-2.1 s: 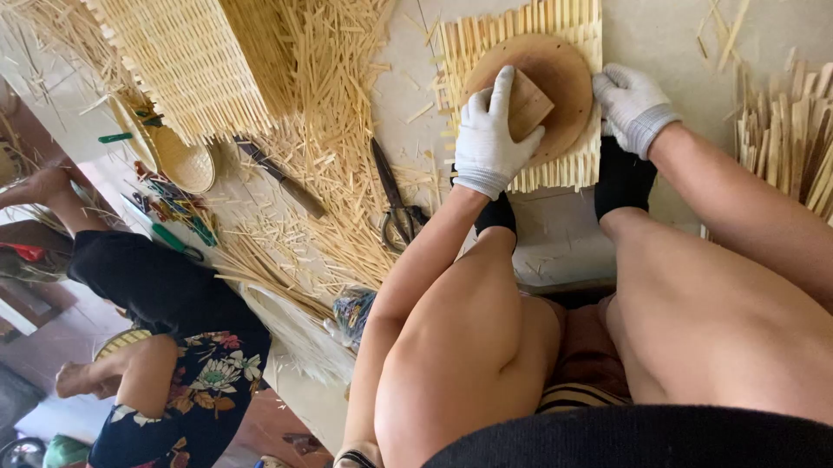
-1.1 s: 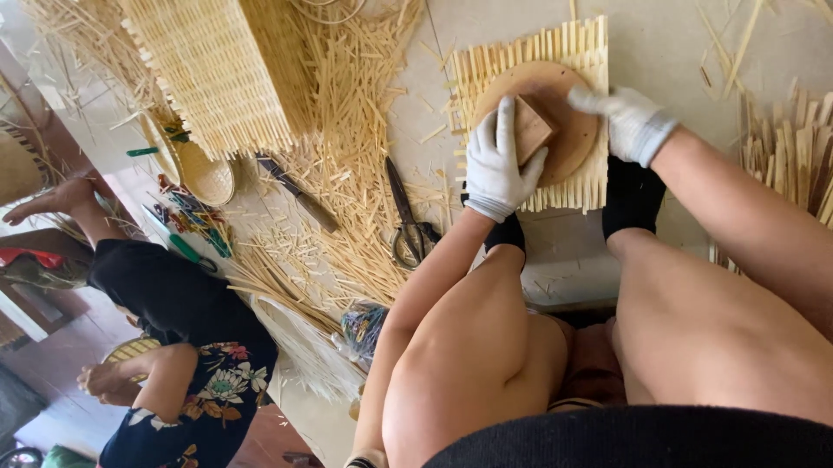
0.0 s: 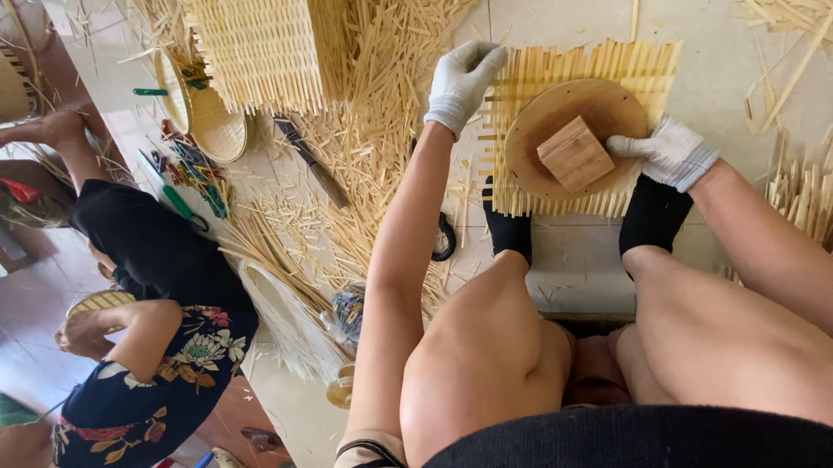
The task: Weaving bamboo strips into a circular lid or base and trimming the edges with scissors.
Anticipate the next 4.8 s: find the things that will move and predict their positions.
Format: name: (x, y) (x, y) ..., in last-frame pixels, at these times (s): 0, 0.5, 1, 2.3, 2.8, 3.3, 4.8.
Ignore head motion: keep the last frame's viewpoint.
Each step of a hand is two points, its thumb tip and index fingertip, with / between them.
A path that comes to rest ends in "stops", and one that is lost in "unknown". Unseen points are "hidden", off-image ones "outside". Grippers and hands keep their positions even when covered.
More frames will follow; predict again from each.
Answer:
woven bamboo mat: (579, 129) (584, 130) (575, 108) (577, 110) (574, 104) (582, 99) (583, 96)
left hand: (501, 54)/(504, 50) (333, 182)/(343, 184) (367, 174)/(364, 160) (535, 191)/(570, 120) (528, 166)/(573, 117) (555, 147)/(574, 118) (542, 97)/(535, 49)
right hand: (612, 142)/(603, 115) (619, 141)/(610, 111) (589, 139)/(557, 141) (609, 182)/(609, 102) (607, 180)/(603, 101) (610, 142)/(617, 99) (606, 118)/(615, 19)

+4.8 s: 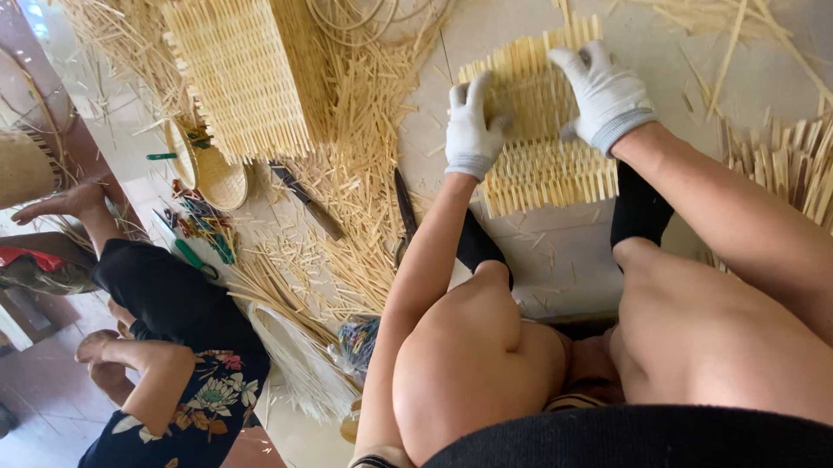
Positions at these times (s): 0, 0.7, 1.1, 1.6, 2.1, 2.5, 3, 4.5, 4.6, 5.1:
thin bamboo hoop: hidden hidden hidden hidden hidden hidden hidden outside outside (513, 89)
left hand: (503, 124)/(491, 84) (555, 204)/(545, 129) (538, 165)/(550, 134) (554, 185)/(551, 128) (557, 191)/(548, 125) (510, 132)/(480, 126) (499, 147)/(482, 129) (380, 25)/(382, 13) (376, 28)/(374, 11) (481, 171)/(495, 152)
right hand: (562, 137)/(555, 54) (550, 197)/(562, 123) (562, 155)/(559, 133) (502, 99)/(522, 62) (564, 125)/(586, 93) (568, 130)/(615, 99) (583, 142)/(597, 116) (529, 170)/(525, 126) (529, 171)/(527, 126) (580, 82)/(582, 71)

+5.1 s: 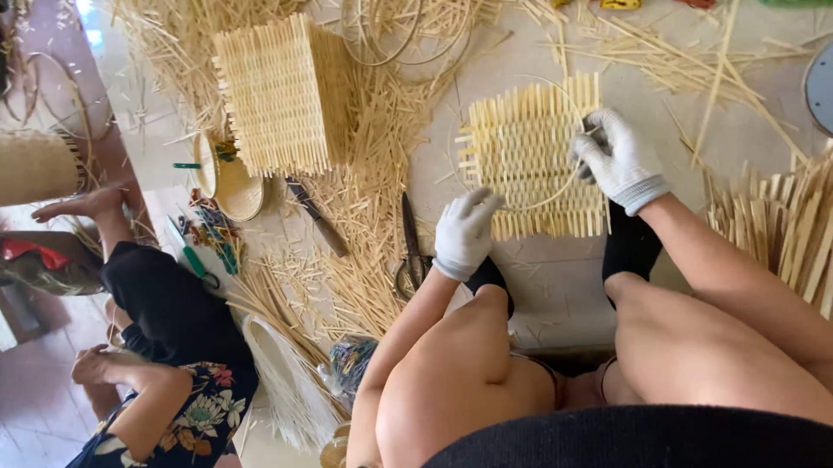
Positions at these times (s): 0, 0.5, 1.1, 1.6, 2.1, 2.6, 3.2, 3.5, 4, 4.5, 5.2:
woven bamboo mat: (536, 159) (531, 150) (533, 147) (537, 150) (536, 157) (534, 194) (529, 196) (531, 206) (534, 199) (533, 203) (530, 207)
thin bamboo hoop: (518, 143) (533, 160) (536, 157) (537, 157) (538, 162) (539, 200) (533, 202) (533, 212) (535, 198) (534, 200) (530, 206)
left hand: (485, 214)/(500, 197) (477, 164)/(469, 146) (479, 164)/(471, 144) (482, 165)/(476, 138) (484, 167)/(476, 143) (485, 205)/(480, 182) (484, 210)/(474, 189) (497, 181)/(503, 165) (512, 161)/(529, 141) (514, 157)/(524, 144) (487, 184)/(487, 169)
right hand: (577, 142)/(579, 132) (590, 143)/(595, 129) (585, 143)/(589, 127) (586, 142)/(591, 117) (586, 145)/(590, 127) (586, 185)/(588, 167) (580, 178)/(581, 166) (551, 165)/(548, 155) (555, 148)/(552, 146) (527, 145)/(540, 150) (521, 150)/(527, 141)

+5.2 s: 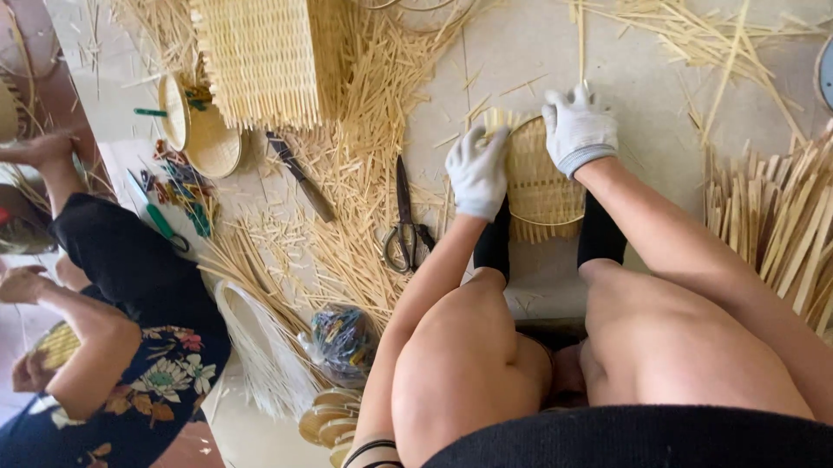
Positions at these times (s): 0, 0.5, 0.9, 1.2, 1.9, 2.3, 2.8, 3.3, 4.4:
woven bamboo mat: (547, 172) (546, 173) (549, 178) (551, 181) (550, 162) (557, 185) (552, 183) (547, 188) (544, 191)
thin bamboo hoop: (547, 170) (550, 171) (549, 177) (551, 181) (550, 167) (557, 192) (552, 186) (547, 189) (544, 191)
left hand: (503, 145)/(505, 128) (501, 162)/(498, 144) (536, 229)/(532, 225) (546, 223)/(552, 239) (516, 128)/(515, 126) (533, 142)/(540, 109) (540, 146)/(553, 123) (540, 135)/(542, 127) (503, 162)/(509, 148)
right hand: (544, 109)/(549, 101) (498, 136)/(515, 133) (486, 158)/(489, 149) (475, 167)/(509, 168) (601, 133)/(609, 135) (577, 147)/(577, 131) (579, 136)/(566, 124) (552, 126)/(555, 137) (519, 133)/(533, 144)

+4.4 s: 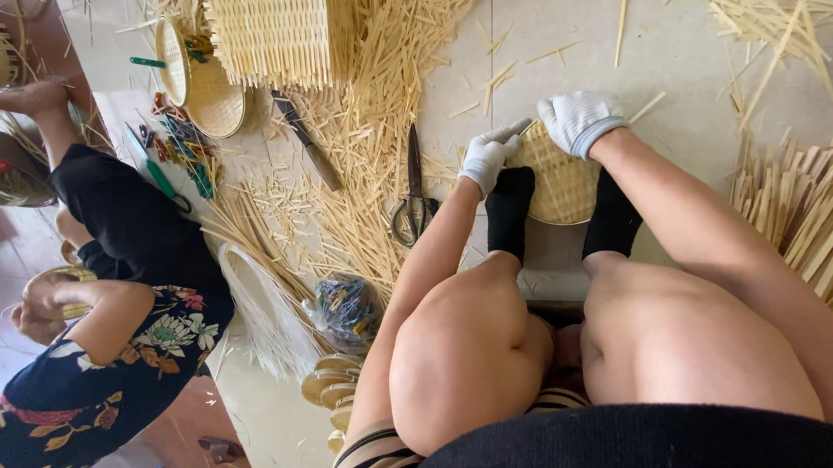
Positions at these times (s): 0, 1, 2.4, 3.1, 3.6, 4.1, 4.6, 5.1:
woven bamboo mat: (560, 169) (560, 103) (584, 100) (576, 82) (592, 72) (592, 68) (593, 60) (582, 69)
thin bamboo hoop: (560, 169) (560, 103) (583, 103) (574, 93) (593, 80) (593, 76) (592, 67) (581, 75)
left hand: (520, 137)/(527, 122) (489, 71)/(500, 55) (521, 118)/(517, 80) (528, 106)/(537, 83) (548, 108)/(544, 81) (576, 93)/(580, 70) (585, 70)/(593, 47) (552, 90)/(536, 44)
right hand: (539, 105)/(553, 118) (626, 73)/(624, 67) (659, 75)/(652, 63) (618, 96)/(631, 63) (616, 87)/(649, 46) (606, 89)/(622, 39) (599, 69)/(600, 48) (625, 70)/(625, 60)

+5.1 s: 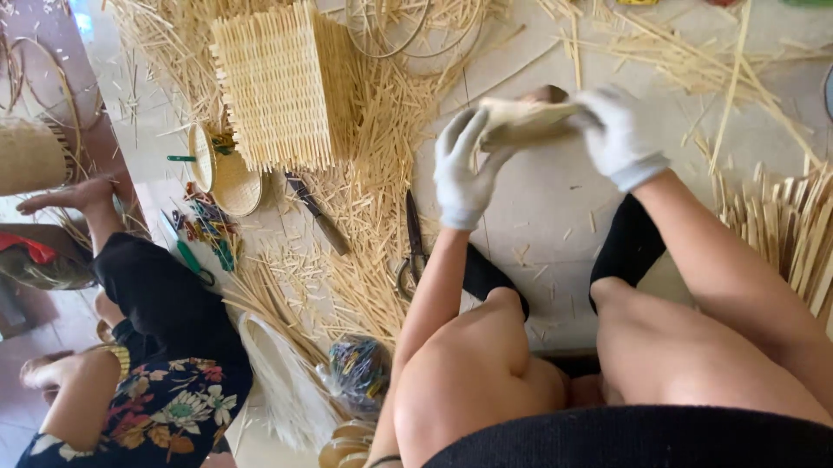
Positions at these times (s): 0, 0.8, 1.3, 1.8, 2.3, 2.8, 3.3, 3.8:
woven bamboo mat: (534, 124) (536, 142) (543, 123) (544, 124) (554, 127) (514, 153) (539, 151) (531, 78)
round wooden mold with block handle: (544, 96) (539, 102) (536, 106) (539, 106) (547, 108) (516, 133) (537, 157) (529, 78)
thin bamboo hoop: (534, 129) (537, 144) (547, 133) (547, 136) (555, 135) (515, 164) (540, 156) (530, 81)
left hand: (506, 146)/(483, 111) (473, 149)/(468, 137) (528, 157)/(530, 136) (525, 147)/(520, 130) (530, 141)/(530, 126) (462, 175)/(456, 161) (482, 224)/(475, 201) (474, 232)/(475, 216)
right hand: (576, 118)/(574, 109) (598, 124)/(592, 123) (613, 127)/(619, 100) (564, 135)/(572, 122) (571, 131)/(578, 125) (564, 175)/(566, 142) (531, 195)/(535, 153) (493, 116)/(522, 42)

